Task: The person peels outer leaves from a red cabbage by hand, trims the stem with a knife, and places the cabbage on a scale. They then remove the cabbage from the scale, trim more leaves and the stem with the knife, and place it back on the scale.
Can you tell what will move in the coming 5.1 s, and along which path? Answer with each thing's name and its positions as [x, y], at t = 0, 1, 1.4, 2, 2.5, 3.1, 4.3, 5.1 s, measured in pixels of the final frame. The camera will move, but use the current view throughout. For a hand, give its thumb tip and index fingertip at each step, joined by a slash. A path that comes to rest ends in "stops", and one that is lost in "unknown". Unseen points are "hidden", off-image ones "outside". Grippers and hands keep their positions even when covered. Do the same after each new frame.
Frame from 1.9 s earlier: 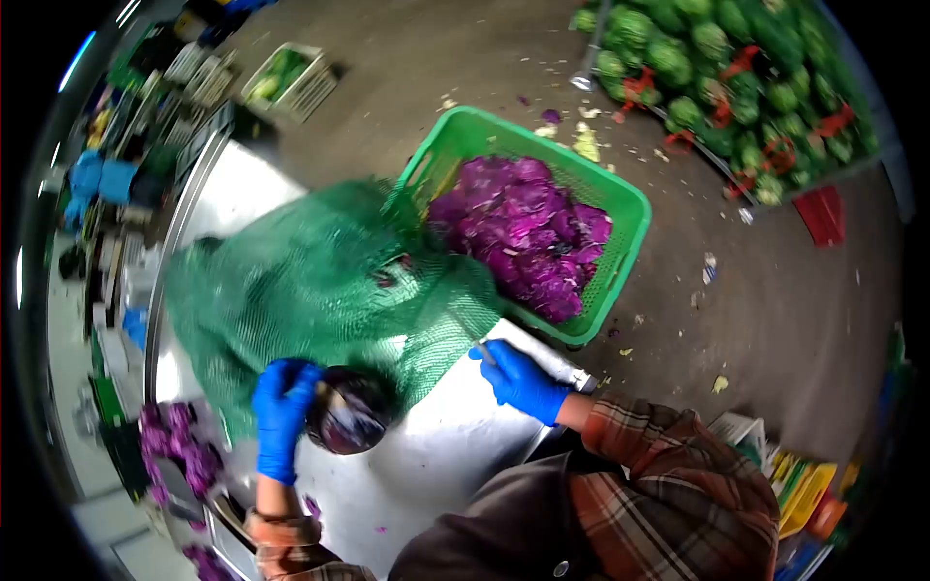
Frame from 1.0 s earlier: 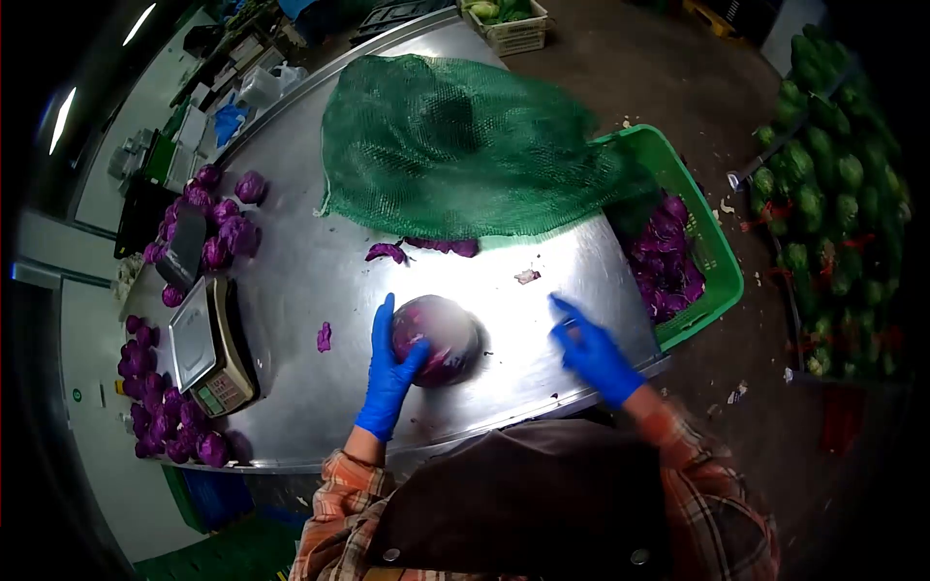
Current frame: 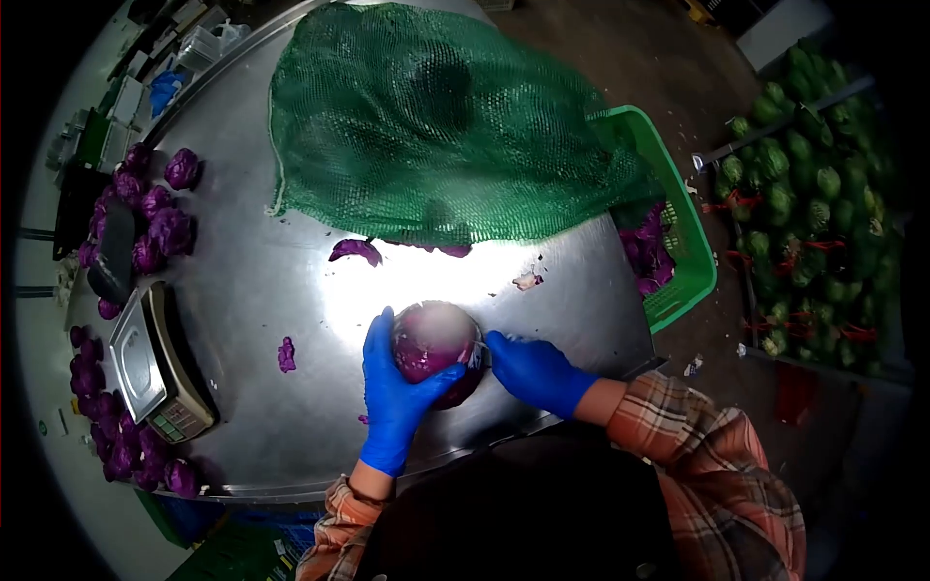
red cabbage: [437, 353] [403, 399] [419, 414] [437, 367] [436, 384] [432, 374] [438, 388] [479, 382]
curved knife with wooden handle: [481, 344] [510, 338] [560, 265] [549, 358] [552, 336] [470, 397] [476, 380] [498, 310]
cabbage stem slice: hidden [482, 275] [554, 217] [647, 226] stops
left hand: [456, 368]/[386, 314] [366, 406]/[349, 372] [403, 418]/[375, 372] [405, 373]/[393, 323] [418, 386]/[421, 315] [383, 363]/[379, 331] [398, 366]/[400, 331] [479, 386]/[433, 324]
right hand: [500, 359]/[497, 350] [519, 356]/[521, 349] [562, 281]/[563, 297] [574, 372]/[572, 363] [574, 358]/[569, 344] [497, 404]/[479, 391] [505, 385]/[492, 374] [512, 366]/[503, 324]

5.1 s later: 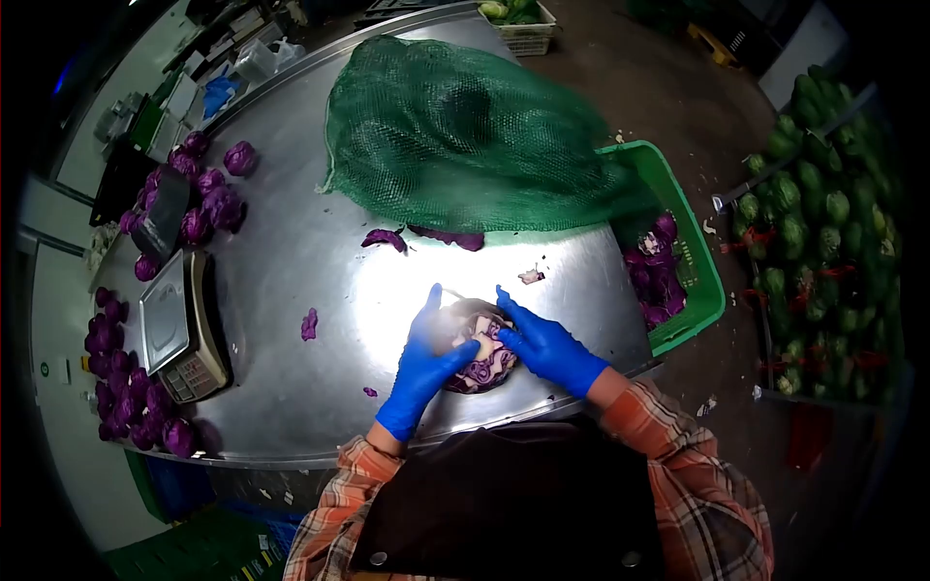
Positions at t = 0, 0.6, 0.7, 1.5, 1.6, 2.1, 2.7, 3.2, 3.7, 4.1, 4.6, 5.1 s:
red cabbage: [474, 346] [448, 378] [452, 383] [460, 357] [464, 355] [447, 379] [443, 372] [433, 360] [459, 360] [458, 358] [436, 375] [460, 353]
curved knife with wooden handle: [500, 294] [515, 261] [519, 255] [503, 274] [501, 277] [490, 290] [464, 316] [475, 289] [493, 304] [509, 318] hidden hidden
narrow red cabbage leaf: hidden [506, 301] [483, 274] stops
large red cabbage leaf: hidden hidden hidden hidden hidden [474, 308] [397, 312] stops
curled red cabbage leaf: hidden hidden hidden hidden hidden hidden hidden hidden hidden [490, 309] [498, 277] [515, 262]
left hand: [472, 345]/[440, 292] [443, 408]/[410, 339] [447, 409]/[411, 348] [459, 365]/[419, 319] [463, 367]/[420, 324] [438, 402]/[401, 350] [453, 385]/[407, 326] [430, 366]/[394, 335] [475, 378]/[415, 323] [471, 375]/[414, 325] [433, 392]/[391, 345] [461, 359]/[422, 317]
right hand: [504, 331]/[501, 299] [518, 286]/[521, 275] [522, 266]/[525, 253] [492, 362]/[500, 313] [495, 351]/[501, 313] [487, 312]/[493, 277] [481, 351]/[474, 324] [473, 303]/[472, 299] [491, 365]/[499, 322] [497, 328]/[499, 325] [499, 293]/[507, 268] [478, 332]/[473, 299]

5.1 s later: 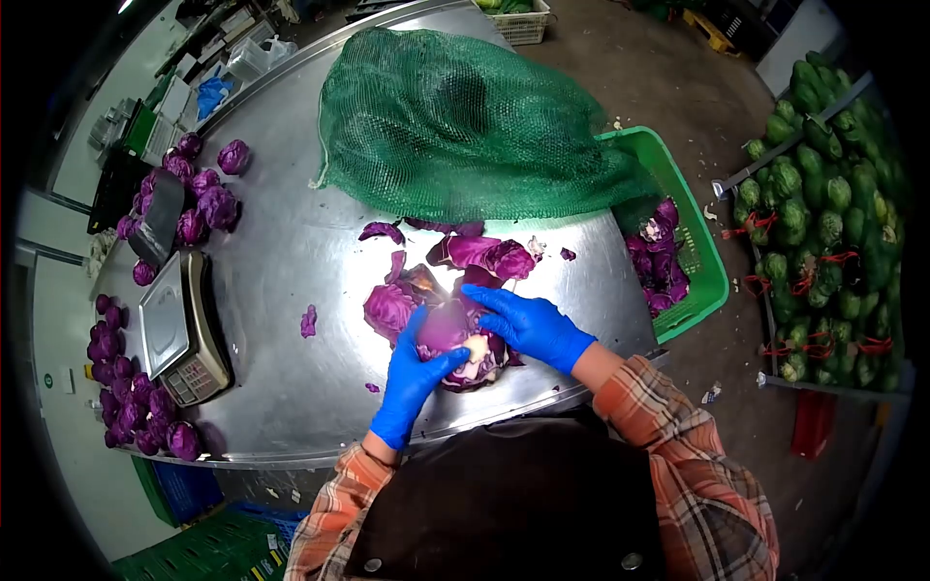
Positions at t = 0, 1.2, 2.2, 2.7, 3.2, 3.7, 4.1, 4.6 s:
red cabbage: [462, 346] [455, 358] [461, 334] [462, 330] [450, 329] [469, 310] [485, 301] [484, 302]
curved knife with wooden handle: hidden [473, 303] [502, 312] [490, 283] [479, 258] [503, 289] [512, 264] [505, 269]
left hand: [463, 353]/[422, 310] [464, 358]/[428, 321] [450, 335]/[418, 294] [455, 330]/[427, 292] [417, 330]/[410, 305] [495, 339]/[438, 267] [508, 326]/[450, 273] [508, 335]/[451, 277]
right hand: [479, 324]/[473, 290] [472, 330]/[472, 307] [511, 329]/[510, 309] [486, 293]/[491, 295] [473, 277]/[478, 283] [502, 320]/[516, 278] [517, 288]/[513, 280] [510, 291]/[514, 270]

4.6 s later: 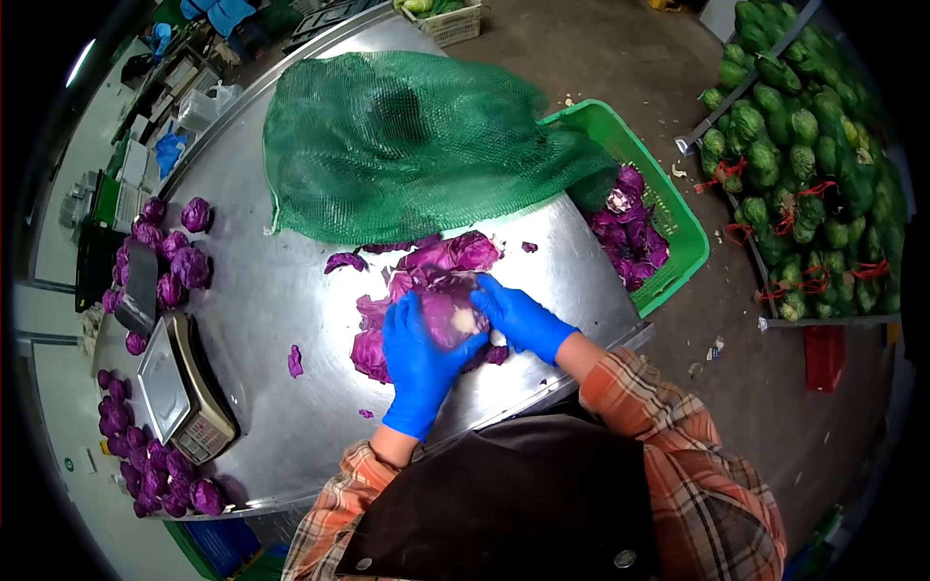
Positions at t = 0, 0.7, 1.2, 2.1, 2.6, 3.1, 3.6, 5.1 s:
red cabbage: [449, 314] [420, 370] [427, 356] [394, 379] [410, 394] [417, 392] [412, 405] [427, 379]
curved knife with wooden handle: [465, 276] [444, 292] [426, 305] [451, 329] [447, 320] [443, 311] [439, 303] [487, 313]
left hand: [479, 342]/[411, 296] [437, 396]/[361, 350] [449, 370]/[378, 341] [407, 413]/[345, 371] [441, 419]/[356, 380] [443, 424]/[365, 374] [422, 412]/[365, 380] [440, 405]/[388, 359]
right hand: [473, 298]/[475, 274] [442, 289]/[454, 252] [431, 358]/[445, 323] [452, 355]/[441, 324] [460, 343]/[459, 300] [430, 342]/[435, 336] [451, 346]/[450, 304] [476, 324]/[484, 283]

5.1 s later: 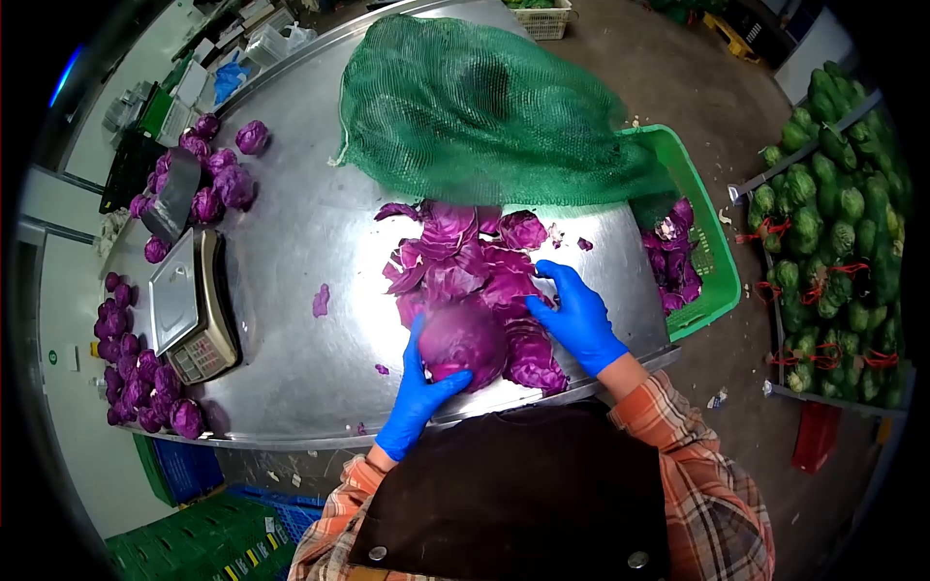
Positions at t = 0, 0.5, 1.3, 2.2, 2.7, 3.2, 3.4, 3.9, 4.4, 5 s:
red cabbage: [462, 346] [472, 331] [472, 339] [453, 353] [475, 337] [474, 343] [456, 345] [434, 360] [440, 357] [488, 301]
curved knife with wooden handle: [538, 295] [509, 314] [516, 321] [510, 304] [509, 324] [534, 265] [521, 308] [518, 306] [497, 310] [518, 280]
broad red cabbage leaf: hidden hidden hidden [529, 295] [572, 252] stops
left hand: [470, 374]/[426, 317] [478, 359]/[440, 289] [475, 372]/[443, 298] [459, 378]/[413, 320] [482, 373]/[435, 311] [471, 354]/[444, 307] [419, 339]/[436, 321] [450, 366]/[453, 324] [395, 343]/[422, 326] [510, 336]/[460, 259]
right hand: [525, 303]/[541, 266] [511, 324]/[501, 303] [502, 332]/[493, 303] [507, 335]/[500, 309] [499, 331]/[488, 302] [523, 274]/[511, 262] [512, 327]/[490, 322] [505, 333]/[477, 319] [487, 338]/[474, 318] [529, 314]/[530, 279]

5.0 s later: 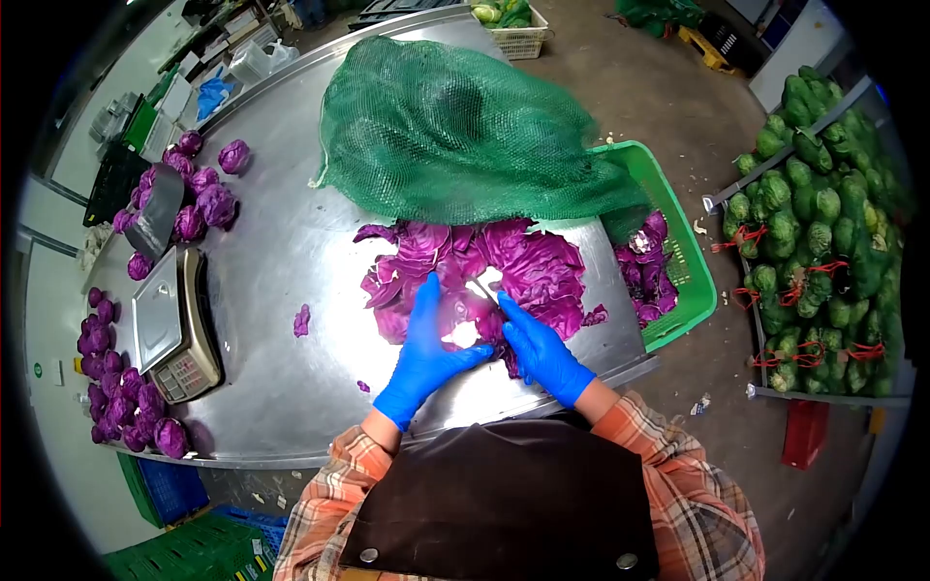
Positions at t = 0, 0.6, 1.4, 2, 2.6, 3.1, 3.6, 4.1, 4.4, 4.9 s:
red cabbage: [464, 318] [451, 330] [437, 334] [453, 319] [454, 313] [458, 310] [480, 313] [468, 331] stops
curved knife with wooden handle: [493, 296] [511, 294] [486, 301] [487, 301] [463, 294] [469, 288] [489, 291] [509, 294] [487, 303] [522, 312]
left hand: [486, 351]/[436, 277] [441, 325]/[426, 279] [387, 321]/[445, 315] [483, 350]/[418, 289] [490, 337]/[414, 293] [482, 334]/[420, 288] [502, 340]/[448, 283] [501, 357]/[421, 299] [506, 359]/[437, 305] [501, 360]/[418, 298]
right hand: [504, 329]/[504, 296] [502, 309]/[485, 295] [471, 333]/[470, 294] [493, 326]/[488, 297] [475, 307]/[479, 290] [486, 304]/[482, 273] [494, 273]/[497, 266] [514, 316]/[508, 297] [499, 316]/[501, 284] [525, 332]/[522, 331]

